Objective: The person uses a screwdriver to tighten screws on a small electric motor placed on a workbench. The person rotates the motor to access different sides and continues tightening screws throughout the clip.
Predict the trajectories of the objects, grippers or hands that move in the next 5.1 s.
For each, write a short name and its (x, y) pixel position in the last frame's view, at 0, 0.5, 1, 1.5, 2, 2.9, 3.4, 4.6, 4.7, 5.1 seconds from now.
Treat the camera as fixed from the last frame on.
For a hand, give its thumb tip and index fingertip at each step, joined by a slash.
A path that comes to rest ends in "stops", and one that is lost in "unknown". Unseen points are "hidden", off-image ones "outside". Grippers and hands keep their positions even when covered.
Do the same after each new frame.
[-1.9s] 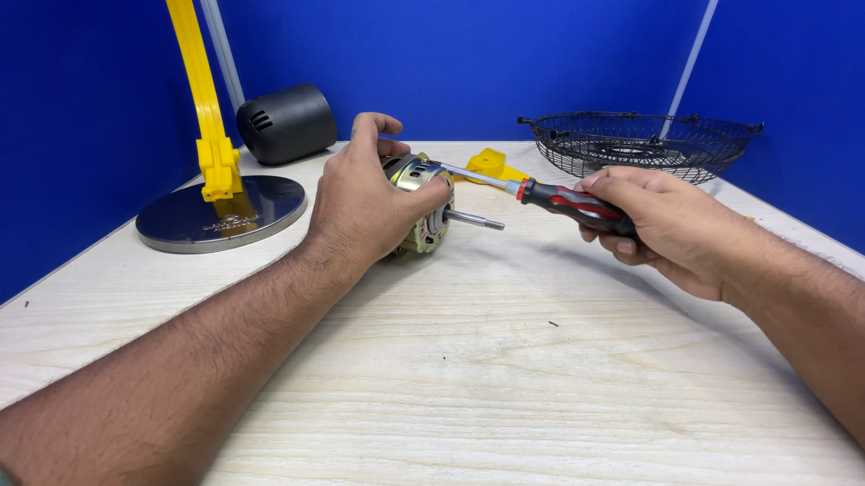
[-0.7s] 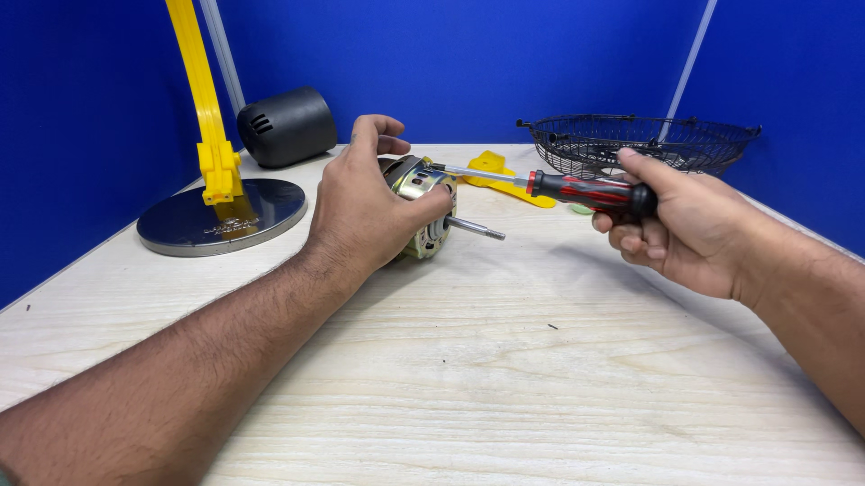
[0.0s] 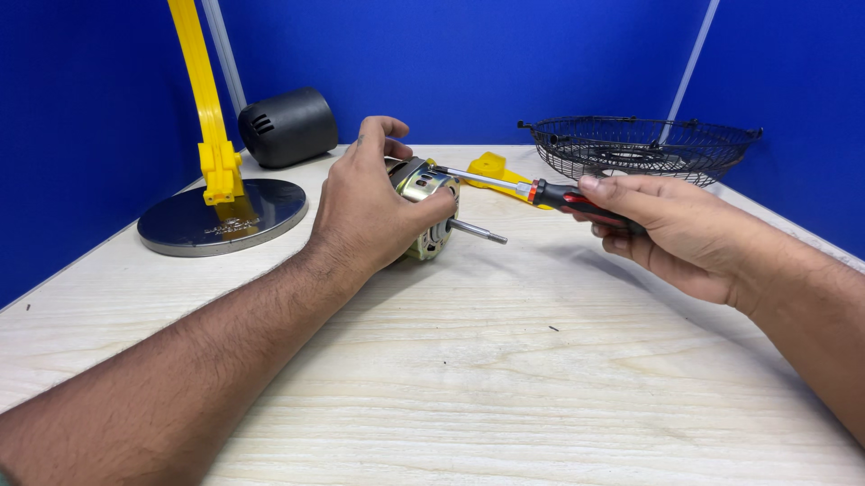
small metal electric motor: (422, 211) (422, 212) (422, 215) (429, 217) (429, 223) (449, 223) (452, 224) (443, 224) stops
red and black screwdriver: (549, 194) (551, 196) (552, 200) (550, 202) (557, 204) (565, 159) (603, 124) (563, 187) stops
left hand: (445, 201)/(403, 138) (448, 204)/(403, 136) (447, 204)/(399, 141) (461, 185)/(397, 146) (455, 210)/(420, 170) (483, 202)/(413, 181) (453, 228)/(431, 175) (467, 204)/(427, 178) stops
right hand: (591, 176)/(579, 211) (563, 222)/(570, 199) (570, 216)/(572, 219) (560, 231)/(579, 207) (569, 228)/(585, 212) (596, 162)/(605, 138) (652, 117)/(672, 115) (592, 184)/(593, 181) stops

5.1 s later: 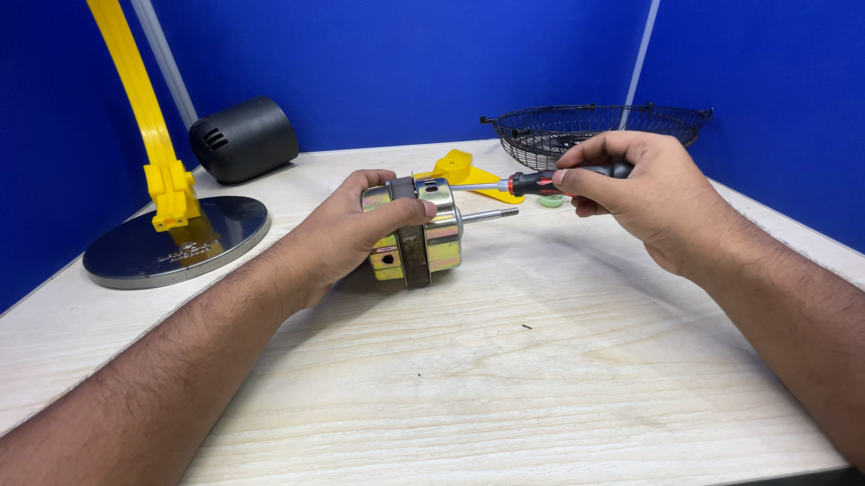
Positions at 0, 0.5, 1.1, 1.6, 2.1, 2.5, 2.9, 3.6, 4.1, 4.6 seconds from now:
red and black screwdriver: (531, 184) (532, 182) (534, 181) (536, 172) (534, 174) (540, 170) (544, 169) (541, 175) (543, 179) (544, 183)
right hand: (557, 176)/(558, 174) (560, 175)/(560, 172) (561, 174)/(560, 172) (565, 167)/(565, 161) (562, 169)/(565, 161) (578, 162)/(578, 157) (584, 162)/(581, 154) (582, 164)/(583, 160) stops

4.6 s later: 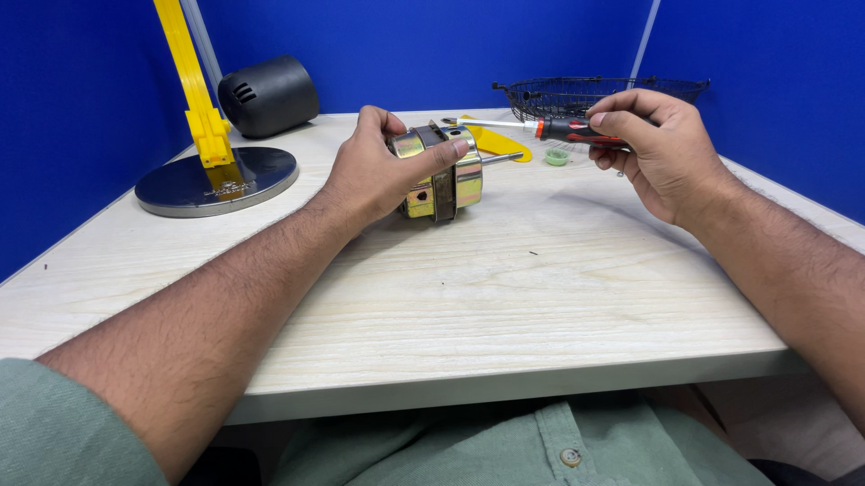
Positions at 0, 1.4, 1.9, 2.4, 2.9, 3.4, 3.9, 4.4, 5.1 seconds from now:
small metal electric motor: (437, 173) (434, 173) (429, 178) (433, 172) (427, 173) (415, 175) (406, 179) (369, 163) (363, 162)
red and black screwdriver: (557, 130) (543, 138) (512, 127) (498, 163) (521, 156) (549, 155) (549, 145) (523, 163) (498, 163)
left hand: (455, 146)/(401, 136) (398, 130)/(402, 152) (436, 135)/(384, 132) (455, 170)/(402, 137) (434, 178)/(409, 128) (411, 141)/(399, 126) (425, 170)/(425, 145) (392, 153)/(372, 129) (386, 151)/(370, 125)
right hand: (597, 116)/(593, 113) (582, 134)/(577, 126) (529, 148)/(538, 113) (513, 183)/(514, 156) (540, 178)/(538, 164) (567, 178)/(562, 161) (560, 163)/(563, 158) (537, 186)/(542, 170) (511, 187)/(509, 176)

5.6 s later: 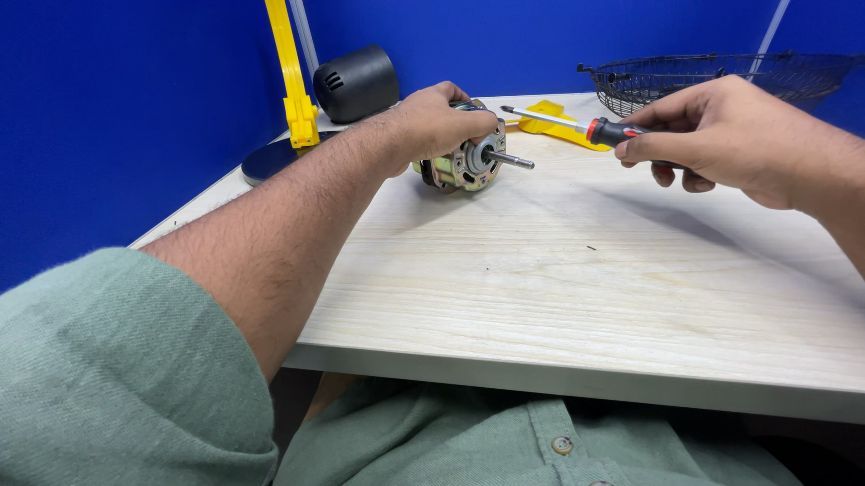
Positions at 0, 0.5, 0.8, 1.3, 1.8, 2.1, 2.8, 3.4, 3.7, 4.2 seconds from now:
red and black screwdriver: (608, 132) (587, 135) (587, 135) (587, 132) (578, 125) (591, 123) (586, 131) (585, 125) (588, 138) (587, 134)
right hand: (621, 157)/(625, 146) (596, 154)/(602, 148) (594, 153)/(599, 147) (595, 151)/(603, 147) (596, 141)/(608, 132) (603, 101)/(607, 141) (610, 99)/(607, 148) (597, 142)/(611, 148) (614, 123)/(621, 171) (624, 114)/(622, 157)

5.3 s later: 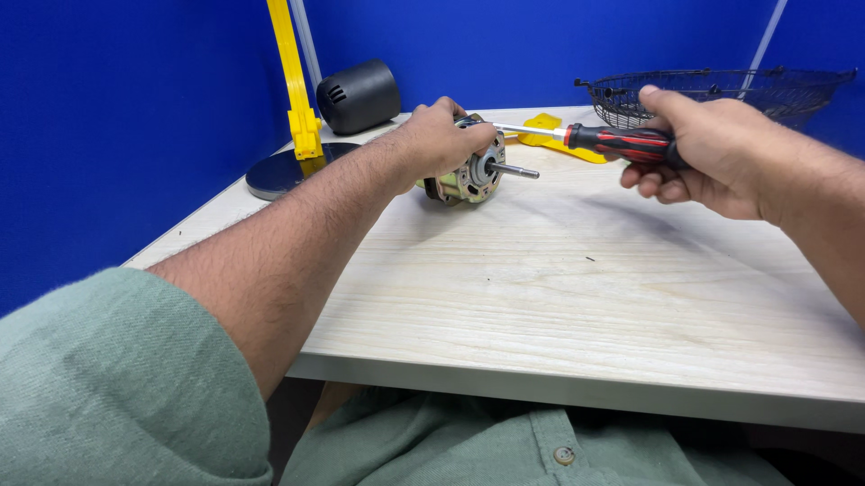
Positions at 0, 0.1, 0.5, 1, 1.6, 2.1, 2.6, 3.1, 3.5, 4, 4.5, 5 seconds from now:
red and black screwdriver: (587, 138) (585, 138) (590, 124) (590, 121) (587, 122) (590, 117) (593, 114) (595, 114) (591, 117) (592, 110) (591, 108) (592, 101)
left hand: (486, 142)/(461, 119) (484, 142)/(461, 119) (486, 139)/(455, 115) (484, 142)/(458, 118) (484, 138)/(446, 112) (483, 138)/(440, 104) (486, 142)/(441, 105) (484, 142)/(441, 108) stops
right hand: (645, 95)/(624, 156) (625, 115)/(623, 157) (620, 100)/(623, 113) (692, 52)/(652, 95) (664, 58)/(637, 102) (704, 41)/(652, 78) (643, 103)/(668, 59) (654, 69)/(642, 83) (653, 81)/(649, 105) (671, 77)/(672, 57) (656, 76)/(672, 51) (664, 69)/(660, 47)

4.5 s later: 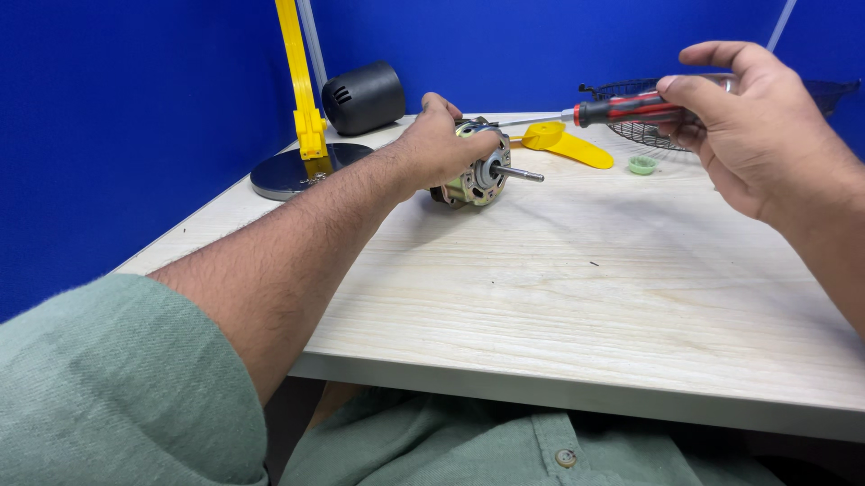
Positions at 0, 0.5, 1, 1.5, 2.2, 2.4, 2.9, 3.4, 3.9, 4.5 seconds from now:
red and black screwdriver: (600, 111) (601, 104) (599, 126) (602, 134) (601, 170) (597, 176) (593, 181) (598, 177) (591, 188) (590, 185)
left hand: (490, 143)/(447, 113) (490, 141)/(445, 113) (491, 142)/(447, 113) (488, 166)/(439, 137) (483, 198)/(436, 133) (491, 204)/(436, 136) (483, 201)/(446, 109) (484, 200)/(460, 121) stops
right hand: (667, 80)/(684, 54) (676, 73)/(671, 50) (704, 68)/(669, 83) (658, 121)/(647, 141) (641, 204)/(644, 190) (636, 193)/(634, 201) (615, 197)/(618, 210) (612, 203)/(619, 184) (611, 216)/(614, 217) (605, 198)/(613, 211)

